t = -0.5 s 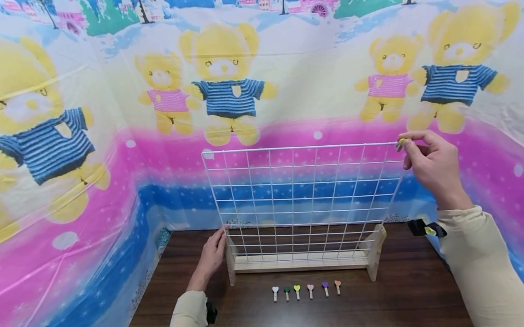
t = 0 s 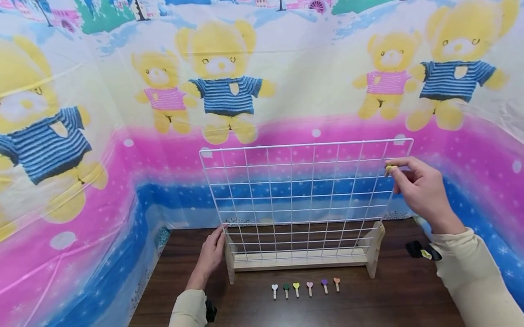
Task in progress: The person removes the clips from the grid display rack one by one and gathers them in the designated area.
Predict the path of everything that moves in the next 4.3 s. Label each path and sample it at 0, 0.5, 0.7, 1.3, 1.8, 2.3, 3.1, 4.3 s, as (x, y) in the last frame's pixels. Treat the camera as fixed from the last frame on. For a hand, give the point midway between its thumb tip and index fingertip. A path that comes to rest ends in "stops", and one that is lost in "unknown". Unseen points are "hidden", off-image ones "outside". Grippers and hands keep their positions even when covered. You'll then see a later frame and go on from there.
yellow heart clip: (390, 170) (375, 201) (370, 213) (360, 243) (358, 260) (357, 268) (353, 278) (348, 282)
right hand: (375, 168) (360, 197) (357, 209) (348, 236) (345, 251) (345, 260) (343, 270) (338, 273)

